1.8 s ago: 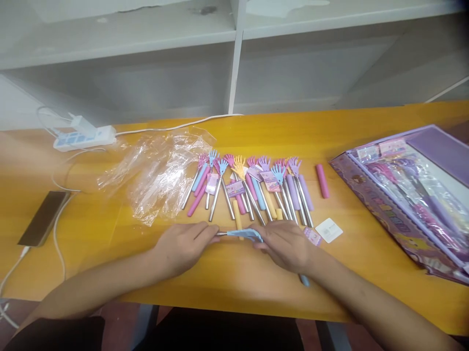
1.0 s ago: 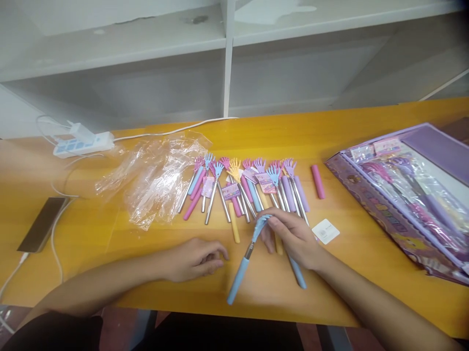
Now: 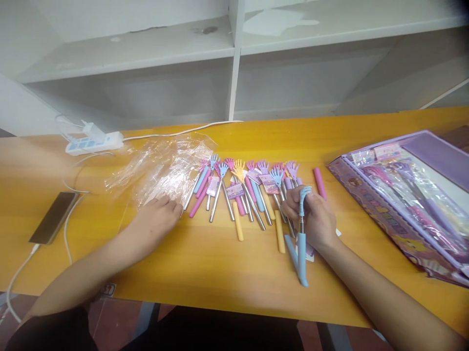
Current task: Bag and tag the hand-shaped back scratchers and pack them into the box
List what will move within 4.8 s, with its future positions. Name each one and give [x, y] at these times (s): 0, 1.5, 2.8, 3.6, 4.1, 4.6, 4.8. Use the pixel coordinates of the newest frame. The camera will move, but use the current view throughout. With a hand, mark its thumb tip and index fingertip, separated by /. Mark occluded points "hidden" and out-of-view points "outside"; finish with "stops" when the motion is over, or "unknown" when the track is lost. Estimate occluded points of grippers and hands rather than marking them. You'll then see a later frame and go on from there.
blue hand-shaped back scratcher: [302, 234] [291, 249] [302, 246] [303, 241] [304, 238] stops
clear plastic bag: hidden hidden [267, 188] [277, 181] [280, 176] stops
clear plastic bag: hidden hidden [250, 233] [233, 217] [209, 195] [156, 146] [165, 167]
left hand: [171, 216]/[178, 219] [236, 248]/[239, 253] [250, 254]/[245, 236] [243, 265]/[256, 240] [228, 253]/[241, 256] [108, 255]/[134, 204] [173, 196]/[163, 190]
right hand: [305, 189]/[297, 205] [263, 226]/[257, 203] [294, 215]/[273, 203] [305, 213]/[287, 187] [306, 209]/[289, 180] [305, 206]/[286, 184] [304, 206]/[287, 183]

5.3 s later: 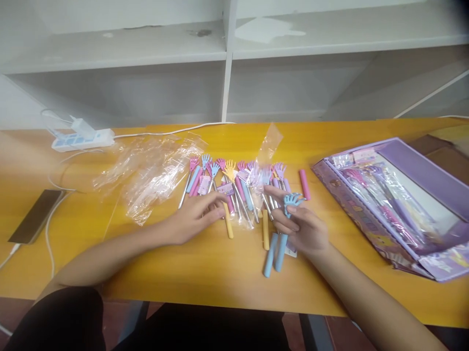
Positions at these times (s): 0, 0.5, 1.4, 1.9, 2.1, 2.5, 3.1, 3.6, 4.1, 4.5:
blue hand-shaped back scratcher: [284, 235] [276, 237] [245, 236] [235, 233] [234, 232] [248, 211] stops
clear plastic bag: [258, 174] [241, 193] [210, 193] [207, 194] [211, 192] [218, 197] [226, 199] [234, 206] [218, 200] [214, 204]
left hand: [224, 210]/[229, 205] [236, 237]/[234, 228] [214, 196]/[209, 184] [212, 194]/[211, 186] [212, 192]/[211, 188] [212, 196]/[213, 192] [225, 225]/[231, 191] [214, 216]/[213, 229] [219, 223]/[218, 178] [220, 231]/[225, 194]
right hand: [283, 207]/[266, 186] [272, 209]/[251, 196] [225, 211]/[228, 219] [220, 219]/[216, 230] [221, 222]/[215, 228] [226, 204]/[234, 200] [226, 201]/[228, 195] [231, 197]/[234, 203] [229, 212]/[234, 211] [225, 211]/[228, 213]

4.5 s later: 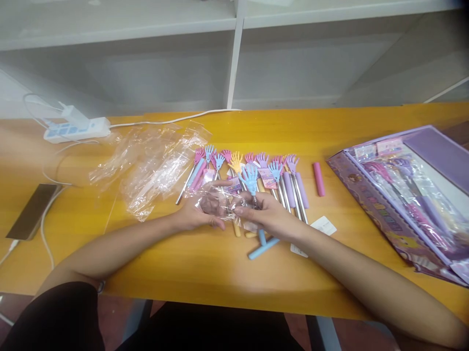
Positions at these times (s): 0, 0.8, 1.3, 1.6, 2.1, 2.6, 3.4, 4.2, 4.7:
blue hand-shaped back scratcher: [256, 208] [296, 178] [268, 191] [265, 196] [262, 197] [249, 202] [240, 194] [232, 196] [233, 198]
clear plastic bag: [220, 201] [209, 192] [209, 197] [208, 196] [215, 193] [216, 192] [209, 187] [202, 186] [201, 189]
left hand: [227, 231]/[232, 190] [227, 210]/[221, 185] [230, 218]/[225, 190] [228, 216]/[224, 188] [231, 211]/[230, 186] [227, 200]/[230, 181] [223, 197]/[219, 181] [219, 190]/[213, 183] [223, 201]/[214, 187]
right hand: [233, 210]/[235, 210] [288, 176]/[268, 165] [261, 187]/[253, 202] [258, 195]/[263, 210] [255, 196]/[261, 201] [245, 202]/[248, 203] [248, 198]/[256, 209] [256, 211]/[253, 211] [259, 205]/[254, 209]

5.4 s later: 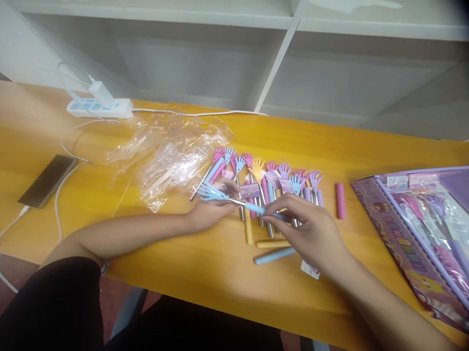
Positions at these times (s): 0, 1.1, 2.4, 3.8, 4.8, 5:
blue hand-shaped back scratcher: [245, 205] [240, 208] [221, 193] [236, 196] [247, 201] [247, 200]
clear plastic bag: [216, 191] [215, 190] [213, 187] [234, 193] [244, 197] [243, 195]
left hand: [242, 204]/[237, 195] [255, 227]/[249, 217] [258, 245]/[252, 231] [253, 234]/[256, 232] [253, 220]/[261, 233] [254, 221]/[262, 238]
right hand: [267, 214]/[268, 217] [261, 228]/[256, 225] [261, 235]/[243, 231] [261, 242]/[260, 240] [255, 242]/[256, 242] [256, 240]/[257, 240]

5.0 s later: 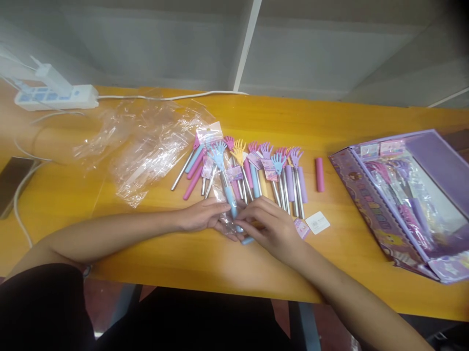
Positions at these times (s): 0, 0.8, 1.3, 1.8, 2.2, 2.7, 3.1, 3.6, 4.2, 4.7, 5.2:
blue hand-shaped back scratcher: [227, 185] [227, 190] [230, 193] [231, 197] [231, 202] [235, 207] [231, 204] [243, 226] [234, 257] [234, 260] [236, 262]
clear plastic bag: [224, 180] [224, 182] [228, 183] [229, 185] [230, 188] [234, 190] [230, 191] [249, 218] [234, 247] [235, 247] [235, 252]
left hand: [234, 205]/[244, 220] [240, 230]/[251, 216] [240, 233]/[248, 223] [242, 237]/[237, 235] [235, 237]/[234, 237] [235, 245]/[237, 239] [234, 244]/[232, 242] [221, 261]/[212, 252] [228, 205]/[236, 193] [231, 205]/[238, 197] [230, 200]/[228, 204]
right hand: [238, 223]/[239, 222] [240, 225]/[259, 227] [236, 231]/[242, 240] [239, 233]/[248, 241] [240, 236]/[243, 244] [241, 239]/[245, 246] [239, 240]/[247, 250] [266, 201]/[265, 207] [235, 228]/[232, 230] [234, 231]/[232, 229] [234, 234]/[233, 234]

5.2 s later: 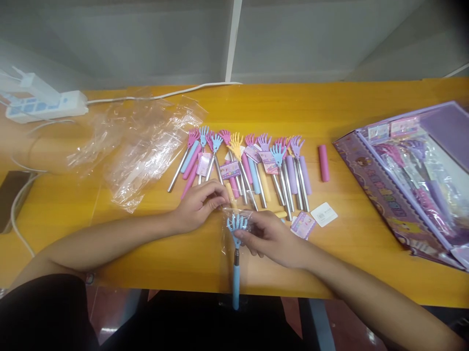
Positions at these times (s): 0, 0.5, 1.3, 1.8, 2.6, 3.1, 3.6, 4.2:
blue hand-shaped back scratcher: [237, 263] [245, 267] [245, 265] [245, 264] [245, 264] [243, 256] stops
left hand: [227, 198]/[226, 203] [219, 190]/[221, 195] [223, 199]/[234, 193] [219, 195]/[235, 203] [222, 196]/[236, 189] [221, 193]/[235, 180] stops
right hand: [234, 233]/[233, 233] [233, 239]/[237, 243] [233, 236]/[243, 240] [234, 235]/[227, 227] [234, 237]/[228, 231] [296, 165]/[289, 167] [265, 183]/[256, 165] [277, 171]/[272, 149]

